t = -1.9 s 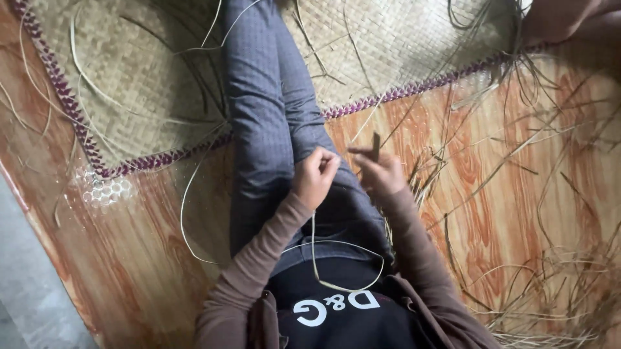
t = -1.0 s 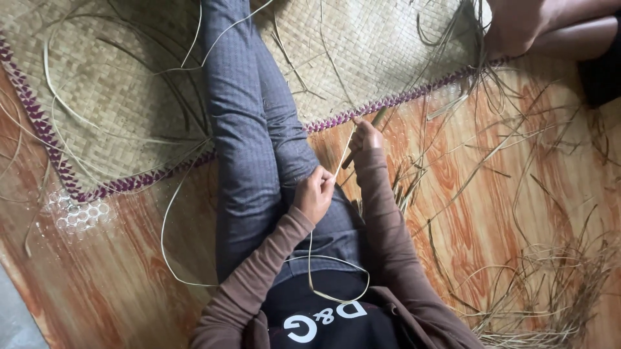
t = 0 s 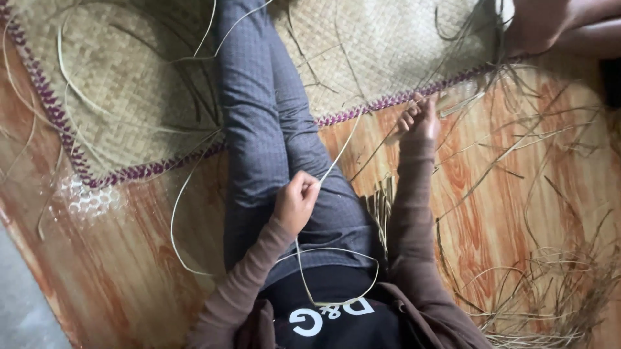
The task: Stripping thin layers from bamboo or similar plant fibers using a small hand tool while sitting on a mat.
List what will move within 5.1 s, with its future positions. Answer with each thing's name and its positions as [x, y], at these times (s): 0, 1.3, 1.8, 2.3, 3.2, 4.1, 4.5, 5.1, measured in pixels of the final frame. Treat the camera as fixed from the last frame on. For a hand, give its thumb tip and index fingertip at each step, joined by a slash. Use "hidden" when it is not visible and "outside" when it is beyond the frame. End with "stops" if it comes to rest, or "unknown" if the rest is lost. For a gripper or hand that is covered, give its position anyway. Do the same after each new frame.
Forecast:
flat bamboo scraper: [408, 122] [397, 122] [321, 166] [331, 163] hidden [315, 195] [306, 227] [358, 146]
long pale fiber strip: [298, 247] [252, 256] [288, 241] [264, 243] [244, 258] [321, 236] [308, 202] [306, 202]
left hand: [317, 187]/[316, 188] [288, 203]/[291, 201] [310, 173]/[308, 174] [282, 174]/[280, 175] [262, 174]/[260, 176] [305, 133]/[303, 136] [306, 117]/[305, 119] [314, 121]/[313, 123]
right hand: [424, 95]/[418, 100] [395, 98]/[390, 99] [324, 169]/[323, 178] [337, 159]/[337, 178] [360, 170]/[357, 177] [310, 202]/[324, 205] [304, 234]/[315, 234] [345, 148]/[349, 159]

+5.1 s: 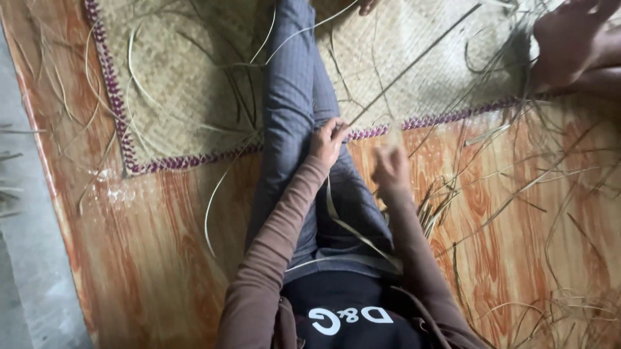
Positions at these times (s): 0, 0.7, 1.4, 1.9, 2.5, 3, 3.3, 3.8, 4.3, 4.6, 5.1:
flat bamboo scraper: [392, 150] [345, 161] [311, 239] [358, 156] [342, 185] [312, 261] [374, 183] [387, 150] [395, 150] [398, 150] [382, 153]
long pale fiber strip: [331, 204] [353, 215] [310, 214] [308, 229] [348, 235] [323, 219] [342, 227] [312, 235] [287, 255] [286, 255] [298, 249]
left hand: [348, 127]/[347, 129] [350, 129]/[354, 127] [342, 122]/[340, 124] [354, 154]/[354, 155] [353, 135]/[352, 136] [351, 123]/[351, 127] [357, 133]/[353, 138] [367, 152]/[364, 153] [340, 188]/[338, 192] [332, 194]/[331, 197] [342, 180]/[343, 181]
right hand: [379, 151]/[381, 162] [341, 169]/[348, 169] [310, 243]/[320, 237] [357, 152]/[354, 161] [336, 192]/[349, 200] [313, 261]/[326, 259] [365, 179]/[370, 193] [375, 143]/[373, 146] [391, 133]/[391, 136] [400, 129]/[400, 133] [389, 144]/[376, 150]

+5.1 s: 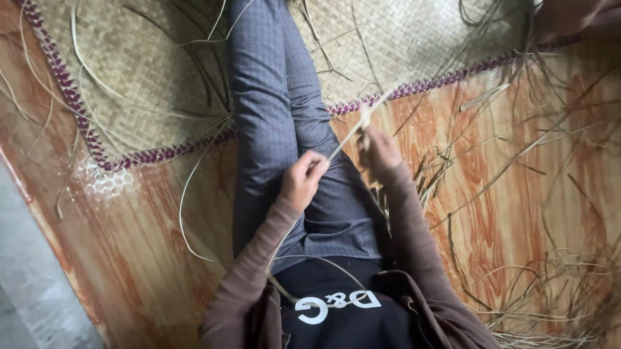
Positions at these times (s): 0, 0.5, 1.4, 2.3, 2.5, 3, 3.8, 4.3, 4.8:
flat bamboo scraper: [365, 131] [342, 151] [294, 288] [366, 152] [368, 165] [416, 137] [345, 147] [364, 134] [355, 150]
long pale fiber strip: [283, 240] [286, 242] [293, 232] [290, 246] [301, 234] [292, 230] [304, 220] [296, 218] [306, 218]
left hand: [324, 165]/[325, 165] [330, 155]/[330, 148] [334, 132]/[330, 134] [351, 152]/[350, 151] [346, 150]/[346, 151] [349, 168]/[348, 172] [335, 162]/[336, 163] [324, 173]/[325, 176] [325, 157]/[325, 162]
right hand: [373, 122]/[359, 128] [331, 156]/[334, 162] [291, 308]/[303, 290] [365, 148]/[359, 161] [362, 172]/[360, 189] [417, 139]/[405, 156] [348, 149]/[343, 165] [364, 132]/[359, 141] [341, 159]/[350, 159]

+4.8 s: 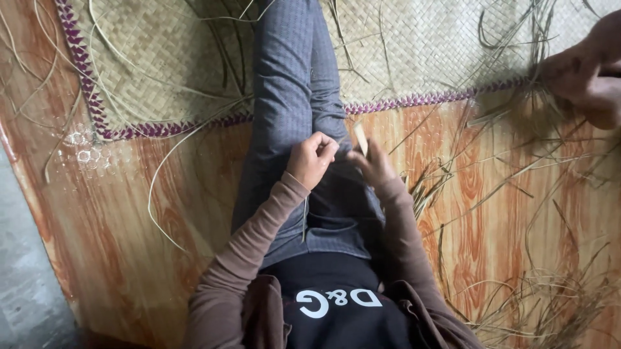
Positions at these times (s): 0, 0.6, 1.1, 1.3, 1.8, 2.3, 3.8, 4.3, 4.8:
flat bamboo scraper: [363, 145] [348, 141] [367, 117] [381, 115] [350, 152] [354, 128] [424, 128] [351, 166] [368, 144]
long pale fiber strip: [307, 206] [300, 226] [295, 236] [284, 246] [291, 228] [294, 239] [284, 234] [310, 222] [310, 225]
left hand: [335, 147]/[333, 152] [336, 161]/[332, 158] [342, 177]/[337, 190] [328, 185]/[325, 199] [333, 168]/[330, 171] [338, 174]/[334, 185] [317, 172]/[319, 182] [334, 158]/[335, 166] [339, 159]/[339, 168]
right hand: [348, 152]/[356, 154] [335, 132]/[343, 143] [358, 106]/[361, 116] [371, 103]/[372, 108] [334, 149]/[322, 150] [345, 128]/[331, 134] [426, 109]/[412, 110] [344, 149]/[347, 171] [351, 135]/[352, 141]

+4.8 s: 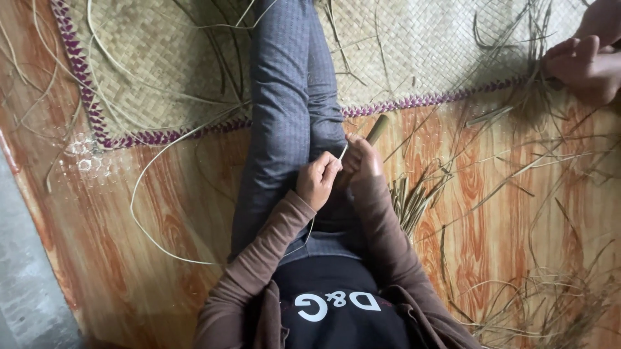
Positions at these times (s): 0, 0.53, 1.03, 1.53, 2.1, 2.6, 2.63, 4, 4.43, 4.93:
flat bamboo scraper: [367, 146] [376, 127] [392, 119] [346, 155] [377, 118] hidden hidden [325, 201] [448, 192] [350, 126]
long pale fiber strip: [310, 228] [313, 232] [309, 236] [304, 234] [345, 226] [305, 217] [305, 217] [309, 200] [312, 196] [313, 193]
left hand: [339, 162]/[338, 171] [340, 172]/[339, 180] [324, 175]/[327, 184] [334, 170]/[334, 174] [340, 224]/[338, 240] [322, 151]/[331, 153] [322, 150]/[331, 151] [341, 118]/[341, 121] [337, 126]/[335, 131] [337, 133]/[337, 137]
right hand: [350, 138]/[351, 143] [364, 117]/[364, 120] [393, 95]/[384, 109] [333, 147]/[337, 153] [368, 109]/[373, 105] [396, 147]/[395, 144] [383, 153]/[379, 149] [319, 209]/[329, 223] [398, 199]/[403, 204] [346, 127]/[344, 138]

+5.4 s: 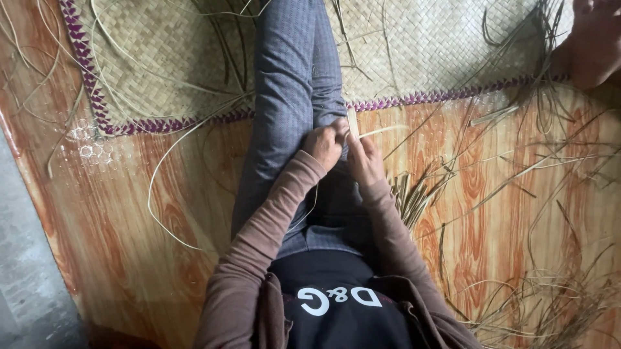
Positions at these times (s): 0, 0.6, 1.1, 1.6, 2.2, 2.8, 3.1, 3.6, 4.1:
flat bamboo scraper: [354, 131] [339, 178] [380, 220] [365, 122] [356, 130] [399, 152] [384, 170] [387, 168] [465, 139]
long pale fiber strip: [316, 192] [318, 188] [321, 191] [321, 189] [322, 187] [311, 153] [283, 130] [246, 135] [241, 135]
left hand: [346, 131]/[344, 135] [344, 125]/[341, 131] [345, 124]/[344, 131] [345, 126]/[343, 131] [340, 127]/[342, 126] [324, 62]/[321, 67] [267, 38]/[268, 41] [216, 57]/[218, 60] [213, 53]/[215, 57]
right hand: [347, 135]/[344, 147] [340, 186]/[339, 207] [375, 230]/[376, 244] [359, 128]/[365, 139] [348, 133]/[346, 146] [397, 151]/[388, 174] [380, 172]/[379, 191] [389, 171]/[383, 185] [475, 136]/[463, 150]

